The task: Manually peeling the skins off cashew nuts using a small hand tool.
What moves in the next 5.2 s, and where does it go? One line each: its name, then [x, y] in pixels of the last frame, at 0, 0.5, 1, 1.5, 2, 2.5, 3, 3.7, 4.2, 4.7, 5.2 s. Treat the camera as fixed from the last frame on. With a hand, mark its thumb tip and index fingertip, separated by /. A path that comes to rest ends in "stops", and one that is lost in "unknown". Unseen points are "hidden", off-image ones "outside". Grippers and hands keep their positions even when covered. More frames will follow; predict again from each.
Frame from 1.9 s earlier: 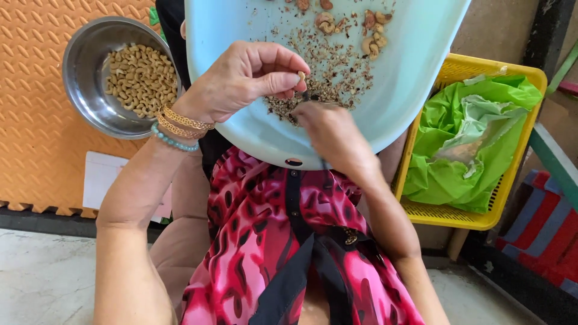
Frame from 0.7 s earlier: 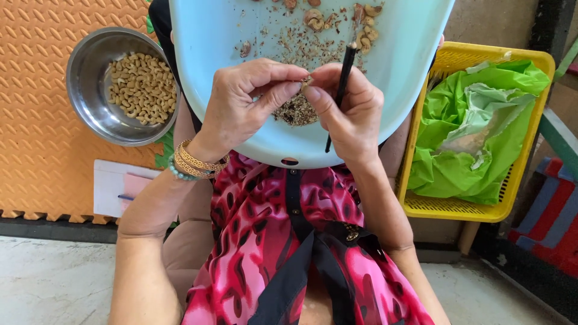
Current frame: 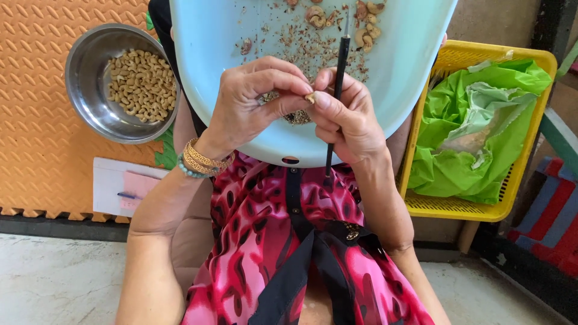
small black-handled knife: [340, 72] [337, 83] [338, 85] [302, 97] [306, 102] [312, 99] [311, 102] [308, 104] [296, 84] [312, 96] [308, 100]
small cashew piece: [311, 97] [304, 88] [301, 87] [283, 76] [277, 77] [277, 76] [276, 76] [282, 77] [282, 77] [272, 67] hidden
left hand: [307, 106]/[306, 92] [292, 92]/[300, 88] [295, 92]/[297, 84] [278, 79]/[266, 73] [267, 81]/[251, 100] [268, 80]/[250, 102] [269, 81]/[250, 100] [274, 81]/[257, 106] [274, 81]/[255, 105] [264, 75]/[267, 50] [284, 100]/[292, 82]
right hand: [320, 98]/[320, 86] [307, 93]/[308, 89] [308, 93]/[308, 87] [309, 106]/[303, 88] [317, 111]/[313, 94] [321, 108]/[320, 93] [318, 110]/[317, 94] [318, 113]/[313, 95] [311, 95]/[301, 74] [317, 108]/[319, 87] [304, 106]/[310, 89]

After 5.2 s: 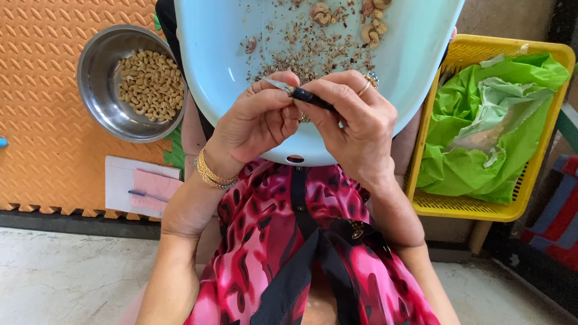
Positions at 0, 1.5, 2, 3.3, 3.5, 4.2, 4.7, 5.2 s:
small black-handled knife: [307, 97] [316, 93] [320, 96] [391, 89] [441, 93] [444, 92] [433, 80] [420, 81]
left hand: [284, 97]/[292, 79] [295, 84]/[297, 80] [285, 76]/[292, 78] [163, 75]/[148, 63] [146, 45]/[139, 33] [363, 33]/[373, 19] [357, 52]/[357, 41] [340, 79]/[348, 80]
right hand: [303, 103]/[309, 85] [326, 98]/[320, 86] [328, 101]/[322, 89] [393, 106]/[391, 91] [431, 106]/[422, 97] [437, 108]/[427, 99] [427, 96]/[419, 86] [421, 95]/[408, 87]

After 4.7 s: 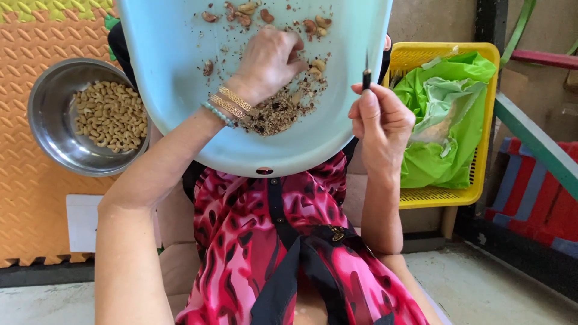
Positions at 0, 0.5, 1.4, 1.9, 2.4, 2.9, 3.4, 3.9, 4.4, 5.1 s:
small black-handled knife: [367, 81] [356, 83] [303, 91] [293, 92] [292, 94] [290, 120] [294, 124] [289, 113] [289, 119] [285, 115]
whole cashew nut: hidden hidden [281, 104] [271, 100] [268, 97] [263, 100] [264, 104] [258, 99] [253, 96] [252, 95]
left hand: [302, 62]/[300, 52] [290, 88]/[298, 89] [278, 118]/[284, 88] [273, 112]/[278, 86] [268, 110]/[273, 85] [262, 110]/[268, 87] [266, 119]/[271, 95] [263, 115]/[261, 88] [259, 112]/[260, 86] [259, 111]/[258, 84]
right hand: [363, 96]/[356, 88] [359, 95]/[347, 90] [290, 99]/[291, 92] [285, 99]/[282, 90] [293, 103]/[282, 92] [298, 124]/[290, 116] [302, 132]/[295, 118] [295, 118]/[289, 101] [295, 126]/[285, 110] [290, 118]/[283, 104]

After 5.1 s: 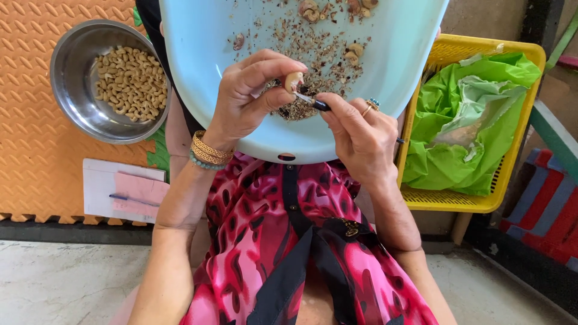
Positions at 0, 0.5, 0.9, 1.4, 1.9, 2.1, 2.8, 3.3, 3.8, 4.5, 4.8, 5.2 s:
small black-handled knife: [322, 107] [326, 99] [335, 94] [335, 97] [330, 99] [330, 99] [333, 86] [403, 74] [412, 75] [405, 77] [373, 81] [360, 90]
whole cashew nut: [293, 81] [287, 76] [312, 79] [304, 77] [305, 75] [304, 75] [296, 75] [150, 78] hidden hidden hidden hidden
whole cashew nut: hidden hidden hidden hidden [359, 48] [359, 48] [359, 48] [359, 48] [359, 48] [375, 38] [356, 58] [335, 69]
left hand: [297, 99]/[300, 71] [291, 94]/[294, 66] [310, 94]/[316, 68] [304, 89]/[309, 65] [304, 90]/[310, 62] [305, 91]/[310, 63] [289, 86]/[301, 69] [164, 89]/[155, 65] [326, 50]/[340, 41] [370, 43]/[382, 32] [342, 70]/[360, 47] [331, 94]/[349, 54]
right hand: [325, 110]/[322, 95] [331, 104]/[330, 87] [343, 100]/[335, 86] [340, 104]/[330, 91] [338, 105]/[327, 93] [338, 103]/[328, 92] [341, 89]/[335, 72] [400, 85]/[401, 68] [410, 87]/[411, 73] [402, 90]/[403, 76] [373, 93]/[376, 77] [361, 100]/[362, 84]

